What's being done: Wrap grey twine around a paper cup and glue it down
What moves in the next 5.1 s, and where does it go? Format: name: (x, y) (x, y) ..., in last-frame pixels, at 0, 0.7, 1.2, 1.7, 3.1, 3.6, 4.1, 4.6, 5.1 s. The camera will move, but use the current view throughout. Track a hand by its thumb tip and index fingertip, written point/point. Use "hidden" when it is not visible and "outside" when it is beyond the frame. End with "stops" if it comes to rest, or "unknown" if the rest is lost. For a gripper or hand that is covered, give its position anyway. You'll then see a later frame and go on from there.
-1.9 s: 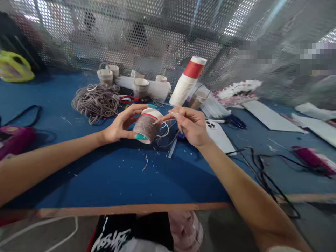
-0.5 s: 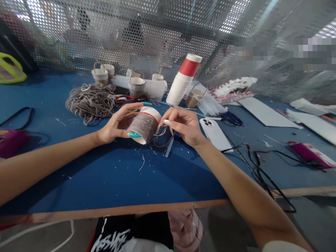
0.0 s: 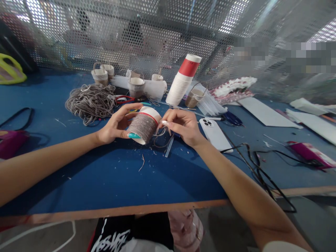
twine-wrapped paper cup: (144, 125) (136, 113) (136, 121) (135, 118) (131, 111) (130, 110) (129, 109) (130, 111) (131, 114)
strand of grey twine: (160, 132) (155, 126) (150, 132) stops
left hand: (132, 137)/(140, 106) (119, 114)/(134, 96) (119, 126)/(138, 95) (115, 123)/(135, 94) (113, 112)/(130, 94) (114, 111)/(129, 94) (114, 110)/(129, 93) (113, 111)/(130, 93) (113, 114)/(132, 94)
right hand: (163, 123)/(170, 130) (166, 132)/(166, 128) (158, 141)/(161, 129) (160, 138)/(162, 131) (163, 138)/(154, 130) (155, 143)/(156, 137) (159, 141)/(151, 133) (153, 145)/(154, 139) (161, 141)/(157, 129)

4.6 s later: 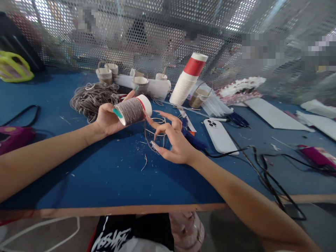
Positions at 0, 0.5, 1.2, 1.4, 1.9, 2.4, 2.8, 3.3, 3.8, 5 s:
twine-wrapped paper cup: (134, 110) (135, 114) (140, 121) (140, 120) (138, 117) (135, 111) (133, 106) (145, 121) (144, 122) (158, 117)
left hand: (117, 110)/(134, 92) (117, 113)/(136, 94) (125, 125)/(141, 95) (123, 123)/(139, 95) (120, 119)/(135, 93) (119, 112)/(132, 94) (117, 109)/(130, 93) (139, 135)/(142, 96) (139, 136)/(141, 95) (138, 120)/(140, 100)
right hand: (156, 145)/(157, 139) (164, 141)/(161, 129) (159, 138)/(163, 135) (160, 138)/(164, 136) (161, 139)/(166, 137) (161, 140)/(166, 137) (156, 143)/(159, 144) (167, 130)/(169, 126) (162, 136)/(167, 135) (154, 133)/(169, 110)

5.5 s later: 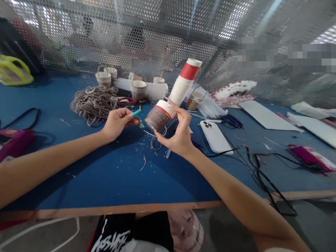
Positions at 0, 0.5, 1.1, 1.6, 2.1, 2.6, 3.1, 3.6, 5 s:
twine-wrapped paper cup: (160, 116) (159, 119) (150, 130) (148, 125) (134, 111) (136, 111) (140, 118) (142, 123) (142, 122)
blue hot glue gun: (195, 143) (195, 143) (195, 143) (195, 143) (195, 143) (181, 131) (188, 113) (173, 127) (175, 127)
left hand: (140, 112)/(132, 118) (135, 108)/(125, 123) (141, 142)/(150, 111) (146, 139)/(144, 106) (141, 125)/(128, 104) (142, 127)/(127, 95) (144, 130)/(135, 105) (143, 129)/(143, 107) (143, 129)/(143, 107)
right hand: (156, 131)/(171, 108) (155, 134)/(169, 106) (151, 141)/(164, 111) (152, 138)/(159, 107) (169, 126)/(173, 104) (183, 135)/(185, 132) (184, 115)/(177, 125) (160, 132)/(168, 139) (165, 133)/(176, 145)

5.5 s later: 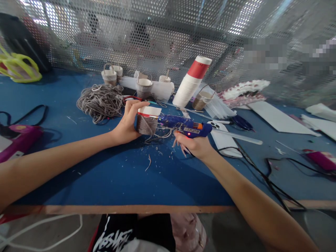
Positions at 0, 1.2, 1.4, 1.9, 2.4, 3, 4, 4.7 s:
twine-wrapped paper cup: (148, 121) (148, 118) (148, 117) (147, 115) (146, 115) (145, 114) (145, 112) (143, 111)
blue hot glue gun: (186, 127) (191, 124) (192, 124) (193, 123) stops
left hand: (149, 128)/(149, 104) (149, 130)/(144, 102) (148, 130)/(143, 102) (151, 131)/(143, 101) (151, 132)/(141, 101) (148, 132)/(139, 101) (150, 132)/(138, 102) (148, 132)/(136, 101)
right hand: (172, 132)/(184, 145) (174, 130)/(185, 141) (175, 130)/(186, 140) (177, 129)/(188, 138) (177, 129)/(188, 137) (180, 130)/(189, 139) stops

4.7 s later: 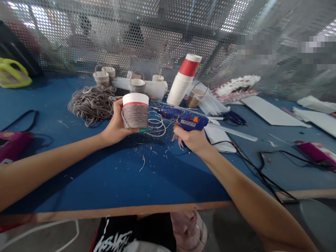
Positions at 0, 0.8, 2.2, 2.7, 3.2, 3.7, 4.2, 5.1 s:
blue hot glue gun: (183, 119) (186, 120) (186, 121) (186, 120) (180, 119) (188, 128) (198, 139) (198, 139)
strand of grey twine: (155, 127) (155, 127) (155, 127) (155, 127) (155, 127) (155, 127) (150, 125) (149, 123)
left hand: (141, 132)/(128, 102) (142, 132)/(129, 103) (143, 133)/(130, 103) (142, 131)/(130, 103) (141, 130)/(125, 97) (143, 126)/(133, 94) (142, 124)/(131, 94) (138, 124)/(135, 96)
right hand: (173, 128)/(182, 135) (173, 129)/(184, 137) (173, 130)/(184, 137) (172, 130)/(183, 138) (175, 125)/(178, 127) (176, 132)/(193, 122) (147, 129)/(158, 122) (150, 123)/(161, 132)

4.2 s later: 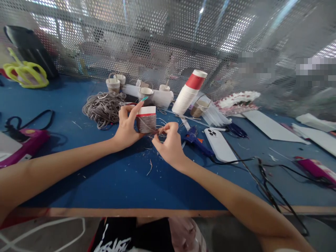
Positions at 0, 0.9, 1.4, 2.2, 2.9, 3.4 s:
twine-wrapped paper cup: (146, 120) (144, 123) (146, 131) stops
left hand: (149, 130)/(143, 102) (146, 130)/(147, 105) (146, 141)/(148, 109) (141, 143)/(153, 125) (140, 142)/(144, 121) (141, 143)/(144, 115)
right hand: (155, 136)/(166, 130) (160, 131)/(169, 140) (171, 128)/(179, 143) (166, 134)/(175, 146) (166, 136)/(175, 147) (167, 133)/(175, 144)

